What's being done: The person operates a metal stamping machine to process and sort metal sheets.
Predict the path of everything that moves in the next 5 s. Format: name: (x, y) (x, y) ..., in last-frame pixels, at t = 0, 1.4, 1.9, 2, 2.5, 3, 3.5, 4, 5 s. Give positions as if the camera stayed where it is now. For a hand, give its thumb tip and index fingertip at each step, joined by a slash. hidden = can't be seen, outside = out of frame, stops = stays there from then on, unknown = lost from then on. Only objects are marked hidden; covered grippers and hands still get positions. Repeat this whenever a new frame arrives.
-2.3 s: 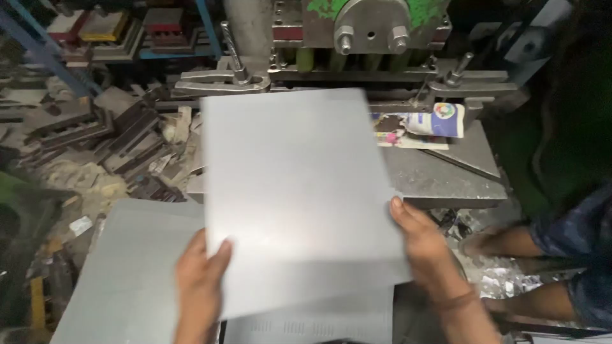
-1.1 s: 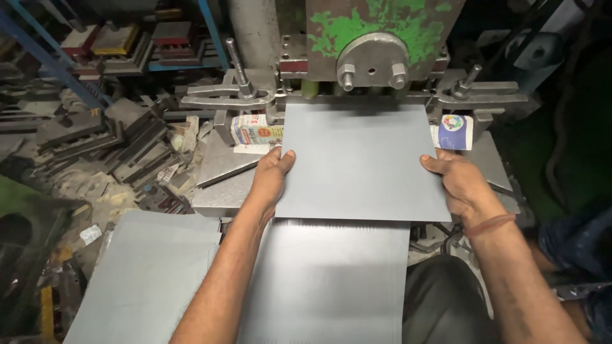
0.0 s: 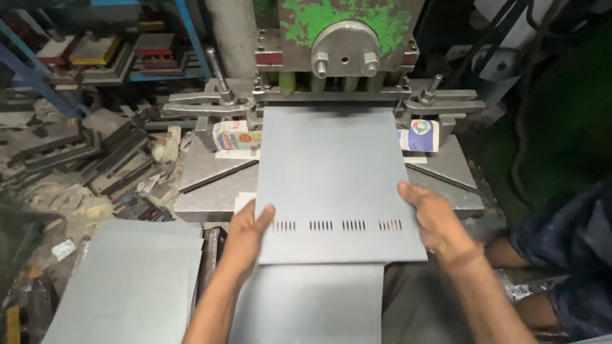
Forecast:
grey metal sheet: (335, 180) (313, 279) stops
grey metal sheet: (129, 287) hidden (277, 271) (325, 224) (345, 215) (334, 167) (338, 167) (338, 163) (333, 187)
right hand: (401, 184)/(389, 191) (378, 259)/(381, 246) (313, 279)/(295, 260) (364, 250)/(345, 244) (415, 238)/(402, 230) (394, 155)/(383, 156) (391, 151)/(384, 147) (391, 151)/(386, 150) (397, 203)/(385, 208)

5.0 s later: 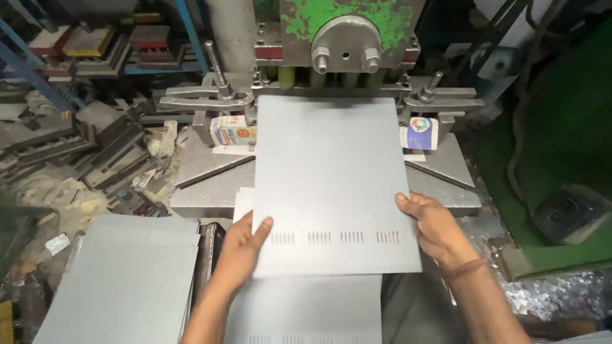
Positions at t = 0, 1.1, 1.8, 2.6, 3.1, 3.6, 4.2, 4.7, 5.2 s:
grey metal sheet: (333, 180) (340, 156) (317, 270) stops
grey metal sheet: (124, 285) (124, 285) outside (173, 217) (341, 164) (342, 153) (337, 156) (280, 255) (339, 166)
left hand: (269, 215)/(270, 200) (258, 156)/(263, 150) outside (135, 294)/(121, 280) (273, 169)/(285, 168) (275, 147)/(285, 146) (272, 163)/(275, 158) (257, 191)/(280, 182) (271, 179)/(285, 177)
right hand: (399, 195)/(386, 201) (396, 143)/(388, 145) (388, 265)/(403, 246) (355, 247)/(336, 261) (405, 164)/(394, 167) (395, 142)/(388, 146) (395, 169)/(387, 171) (320, 221)/(331, 214) (401, 159)/(389, 166)

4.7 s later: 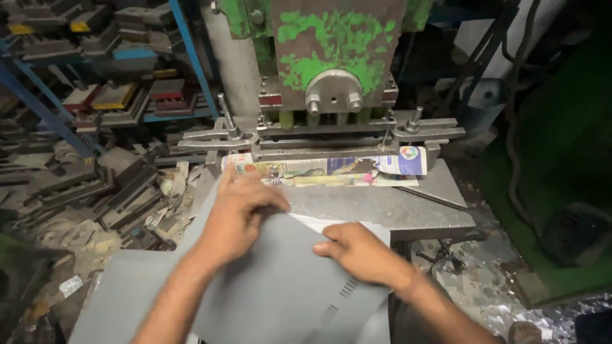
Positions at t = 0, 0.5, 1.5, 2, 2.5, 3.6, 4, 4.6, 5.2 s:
grey metal sheet: (282, 282) (334, 194) hidden hidden (344, 279) outside stops
grey metal sheet: (124, 296) (124, 296) (124, 296) outside outside outside outside outside outside
left hand: (260, 223)/(281, 214) (273, 213)/(285, 211) (222, 209)/(217, 192) outside outside outside outside outside outside
right hand: (319, 249)/(329, 242) (391, 189)/(381, 197) unknown

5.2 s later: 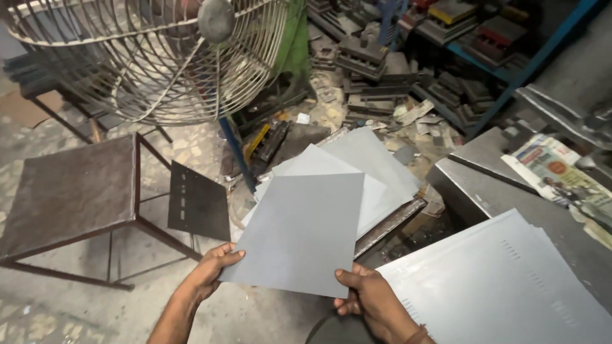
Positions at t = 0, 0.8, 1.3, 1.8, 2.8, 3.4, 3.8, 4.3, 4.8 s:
grey metal sheet: (301, 229) (302, 228) (473, 252) outside outside outside outside (513, 306) outside
left hand: (243, 252)/(247, 251) (245, 247)/(250, 238) (383, 258)/(387, 224) (552, 268)/(562, 258) (600, 233)/(606, 232) (605, 227)/(611, 226) (605, 229)/(608, 228) (533, 226)/(546, 220) (530, 269)/(523, 225)
right hand: (339, 271)/(330, 271) (350, 268)/(345, 270) outside outside outside outside outside outside outside

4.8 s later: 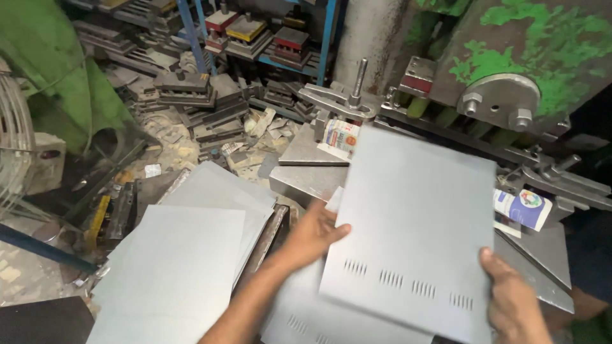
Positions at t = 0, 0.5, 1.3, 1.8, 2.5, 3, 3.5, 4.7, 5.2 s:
grey metal sheet: (416, 229) (438, 198) (437, 195) (428, 207) (394, 267) stops
grey metal sheet: (172, 277) (172, 277) (172, 277) (178, 268) (147, 234) (335, 259) (334, 262) (333, 258) (330, 263)
left hand: (347, 229)/(334, 195) (381, 174)/(385, 172) (378, 173)/(382, 169) (145, 263)/(107, 259) (75, 278)/(75, 264) (273, 272)/(283, 262) (282, 285)/(282, 270) (281, 287)/(277, 270) (282, 284)/(278, 266)
right hand: (483, 250)/(473, 253) (504, 205)/(498, 208) (502, 197)/(501, 200) (500, 242)/(492, 239) (412, 283)/(406, 275) (417, 283)/(404, 279) (389, 289)/(386, 284) (380, 287)/(383, 281) (379, 285)/(382, 283)

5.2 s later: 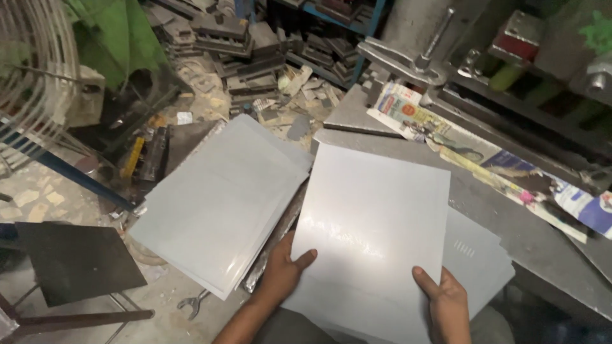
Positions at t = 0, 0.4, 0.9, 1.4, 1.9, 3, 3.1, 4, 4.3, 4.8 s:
grey metal sheet: (371, 239) (374, 239) (375, 238) (374, 237) (367, 232) (356, 228) (356, 223) (498, 208) (516, 187) (514, 179)
left hand: (317, 252)/(313, 234) (315, 247)/(313, 236) (313, 246)/(313, 237) (312, 245)/(312, 236) (312, 244)/(312, 235) (302, 253)/(300, 239) (301, 251)/(304, 241) (425, 177)/(431, 180) (449, 141)/(453, 146) (448, 136)/(455, 136)
right hand: (416, 268)/(417, 266) (424, 271)/(416, 267) (422, 271)/(417, 271) (421, 270)/(415, 266) (506, 289)/(516, 290) (463, 253)/(459, 257) (471, 263)/(478, 265) (564, 266)/(546, 262) (582, 227)/(566, 220) (575, 219)/(565, 212)

